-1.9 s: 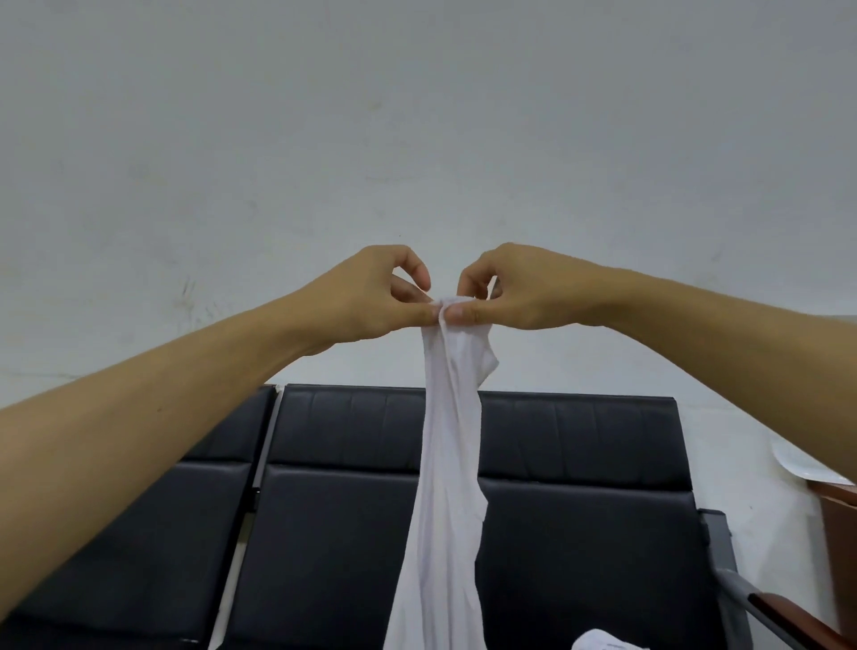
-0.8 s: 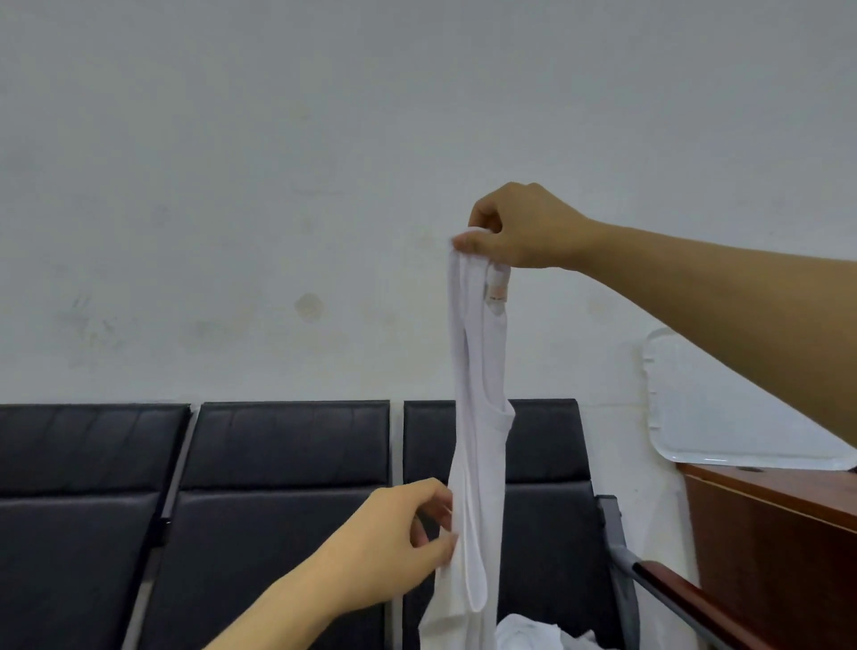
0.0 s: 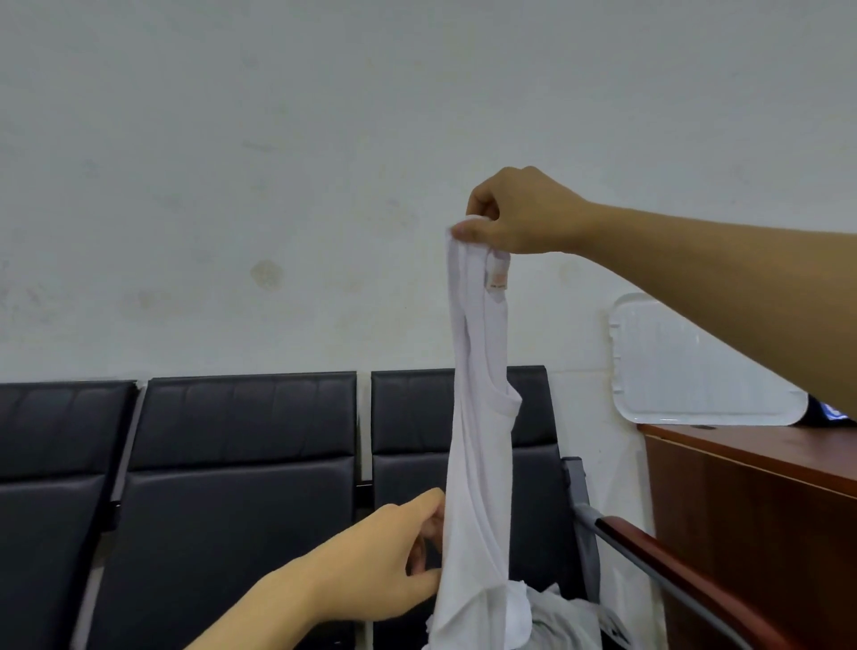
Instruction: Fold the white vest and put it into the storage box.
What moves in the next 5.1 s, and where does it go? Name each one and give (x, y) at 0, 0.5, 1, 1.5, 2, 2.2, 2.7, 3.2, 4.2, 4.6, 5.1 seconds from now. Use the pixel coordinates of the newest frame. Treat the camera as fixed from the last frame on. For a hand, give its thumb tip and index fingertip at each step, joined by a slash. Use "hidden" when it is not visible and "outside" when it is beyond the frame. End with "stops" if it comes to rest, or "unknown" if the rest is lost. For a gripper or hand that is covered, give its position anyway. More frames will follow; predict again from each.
white vest: (475, 550) (480, 553) (505, 553) (493, 548) (495, 556) (496, 556) (485, 564) (492, 577) (483, 573) (472, 577) (372, 584)
left hand: (465, 572)/(472, 521) (457, 544)/(466, 514) (483, 537)/(499, 520) (460, 534)/(468, 521) (475, 524)/(461, 502) (456, 535)/(455, 524) (408, 547)/(431, 550) (485, 562)/(446, 574) (475, 579)/(470, 554) (451, 620)/(421, 611) (337, 478)/(345, 511)
right hand: (457, 228)/(478, 235) (461, 244)/(483, 248) (473, 258)/(493, 262) (481, 253)/(502, 256) (479, 256)/(502, 258) (487, 260)/(508, 261) (481, 267)/(503, 267) (467, 275)/(485, 272) (459, 276)/(479, 271) (477, 274)/(497, 268) (483, 301)/(501, 301)

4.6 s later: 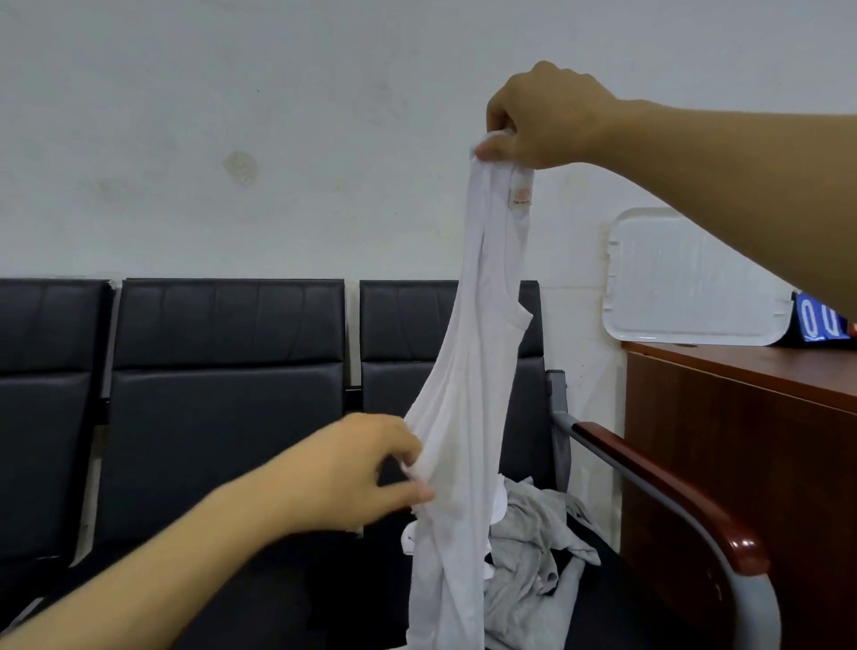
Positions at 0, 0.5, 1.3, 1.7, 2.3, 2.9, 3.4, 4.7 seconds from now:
white vest: (458, 456) (360, 462) (327, 502) (321, 512) (268, 514) (244, 515) (229, 506) (238, 490)
left hand: (437, 491)/(408, 483) (322, 357)/(332, 390) (311, 410)/(301, 434) (273, 422)/(285, 416) (220, 363)/(223, 362) (185, 363)/(221, 365) (174, 358)/(212, 367) (165, 374)/(159, 362)
right hand: (480, 151)/(502, 146) (484, 189)/(504, 191) (384, 343)/(395, 347) (358, 400)/(365, 408) (349, 436)/(342, 449) (291, 464)/(281, 455) (276, 447)/(268, 437) (316, 378)/(314, 378)

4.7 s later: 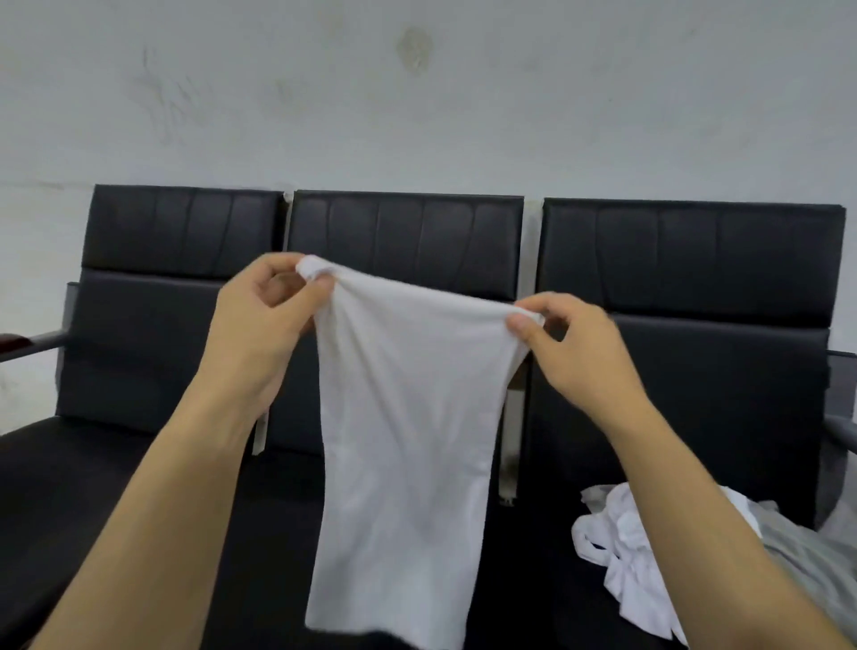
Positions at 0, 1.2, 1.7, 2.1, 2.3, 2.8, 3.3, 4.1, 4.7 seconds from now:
white vest: (404, 449) outside (382, 649) outside outside outside (374, 627) outside hidden
left hand: (328, 282)/(322, 266) (319, 579)/(320, 574) (324, 573)/(329, 536) outside outside (304, 639)/(316, 639) (338, 603)/(327, 609) outside/(291, 627) outside
right hand: (512, 314)/(508, 314) (444, 546)/(447, 550) (428, 548)/(424, 535) outside outside (441, 614)/(439, 620) (398, 567)/(421, 573) (280, 634)/(285, 615) outside

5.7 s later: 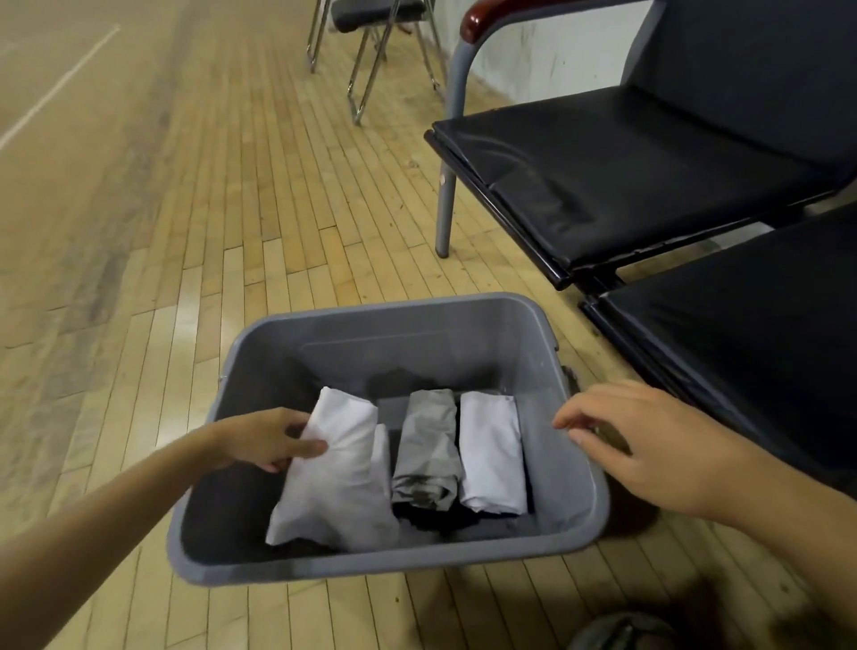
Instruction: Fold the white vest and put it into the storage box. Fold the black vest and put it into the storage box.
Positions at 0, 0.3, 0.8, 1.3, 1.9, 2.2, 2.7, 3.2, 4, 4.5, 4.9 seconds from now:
white vest: (335, 476) (305, 472) (402, 473) (402, 473) hidden hidden hidden hidden hidden hidden hidden
left hand: (324, 446)/(315, 453) (319, 439)/(312, 445) (359, 438)/(350, 426) outside outside outside outside unknown
right hand: (564, 435)/(547, 425) (565, 433)/(550, 427) (594, 435)/(571, 424) outside unknown

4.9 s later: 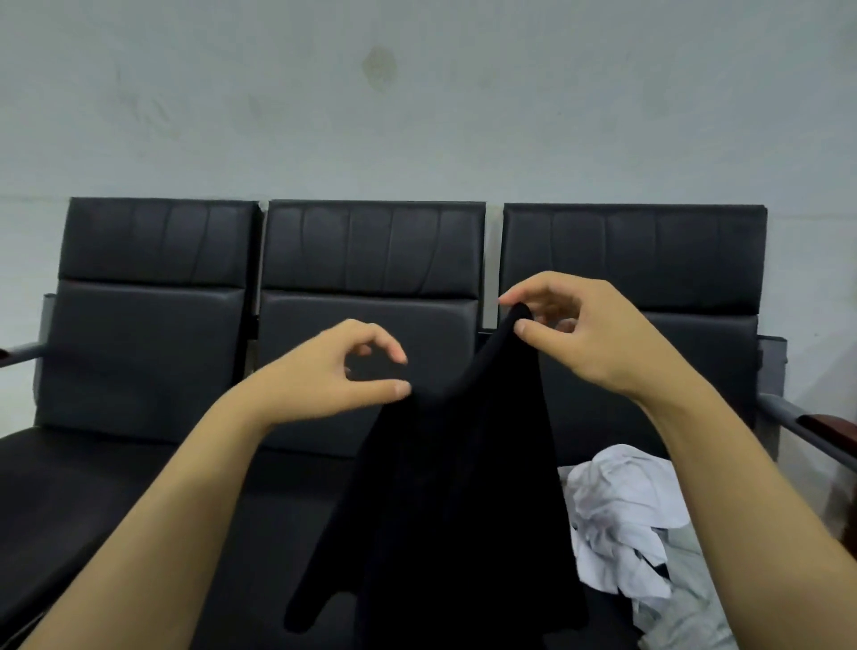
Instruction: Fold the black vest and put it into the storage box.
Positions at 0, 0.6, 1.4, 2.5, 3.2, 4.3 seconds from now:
black vest: (462, 523) (450, 560) (457, 528) (458, 515) (435, 554) (471, 596)
left hand: (406, 388)/(406, 363) (446, 412)/(449, 399) (465, 368)/(452, 358) (350, 406)/(337, 401) (426, 365)/(420, 367) (421, 441)/(413, 428)
right hand: (515, 325)/(501, 306) (470, 353)/(452, 344) (469, 373)/(472, 377) (586, 331)/(581, 335) (461, 391)/(453, 351) (509, 296)/(498, 314)

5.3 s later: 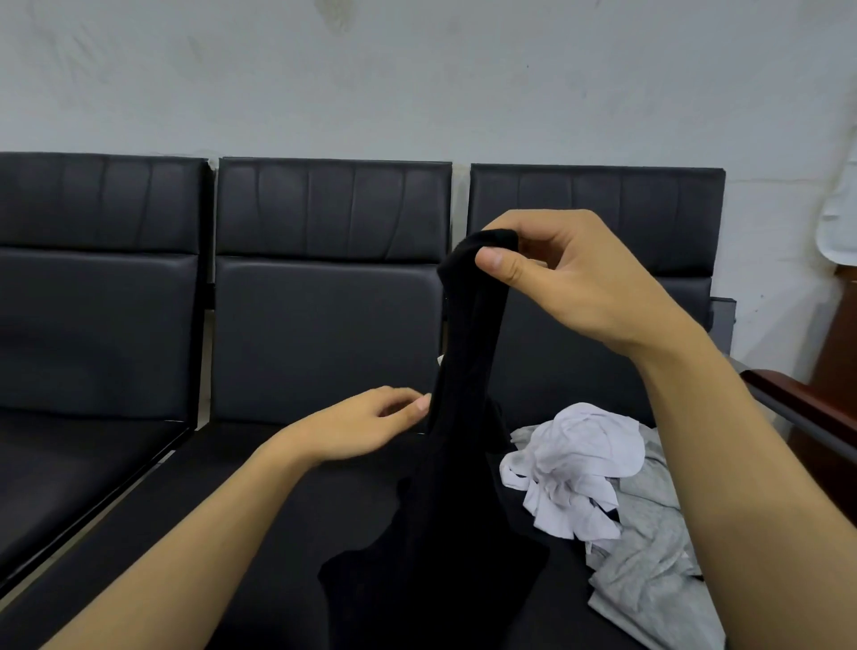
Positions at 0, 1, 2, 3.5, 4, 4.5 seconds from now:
black vest: (442, 563) (425, 578) (427, 392) (361, 176) (392, 334) (390, 502)
left hand: (430, 401)/(441, 418) (418, 455)/(427, 442) (260, 49)/(275, 88) outside outside (373, 262)/(366, 287)
right hand: (481, 256)/(469, 263) (509, 253)/(493, 264) (584, 53)/(570, 76) outside outside/(464, 12) (424, 273)/(433, 292)

